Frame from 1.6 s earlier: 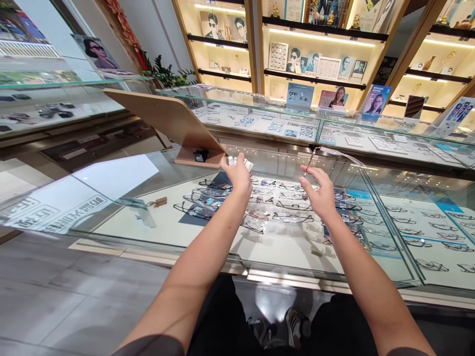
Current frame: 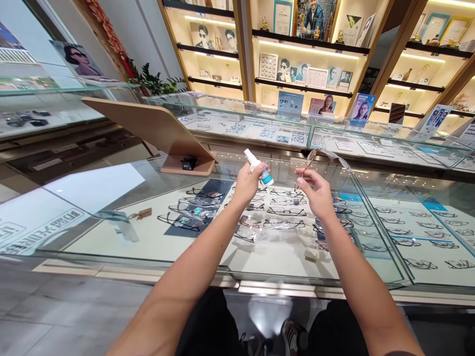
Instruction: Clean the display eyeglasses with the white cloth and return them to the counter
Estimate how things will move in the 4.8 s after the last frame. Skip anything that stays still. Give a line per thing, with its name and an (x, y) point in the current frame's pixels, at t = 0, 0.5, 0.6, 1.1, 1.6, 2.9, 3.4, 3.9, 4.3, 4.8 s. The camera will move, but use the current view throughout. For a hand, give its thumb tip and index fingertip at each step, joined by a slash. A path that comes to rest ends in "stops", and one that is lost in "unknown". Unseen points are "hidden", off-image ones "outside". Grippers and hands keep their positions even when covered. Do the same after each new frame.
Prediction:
thin-framed eyeglasses: (321, 160) (307, 164) (300, 167) (288, 174) (302, 171) (304, 170) (310, 166) (311, 165) (306, 168) (303, 171)
small white spray bottle with blue label: (259, 168) (258, 175) (259, 177) (267, 186) (265, 175) (224, 173) (223, 178) stops
white cleaning cloth: (251, 171) (256, 191) (258, 193) (264, 197) (259, 177) hidden (201, 159) (280, 185) (285, 191) (288, 194)
left hand: (267, 162)/(262, 168) (248, 149)/(263, 181) (246, 150)/(265, 185) (275, 169)/(269, 190) (277, 173)/(270, 186) (232, 175)/(221, 176) (207, 148)/(203, 149) (283, 176)/(279, 174) (287, 180)/(286, 179) (291, 185)/(296, 187)
right hand: (296, 177)/(294, 173) (287, 184)/(284, 188) (283, 188)/(281, 191) (280, 193)/(276, 198) (293, 181)/(289, 184) (299, 177)/(296, 179) (304, 174)/(300, 176) (302, 174)/(297, 176) (295, 177)/(292, 181) (297, 177)/(292, 179)

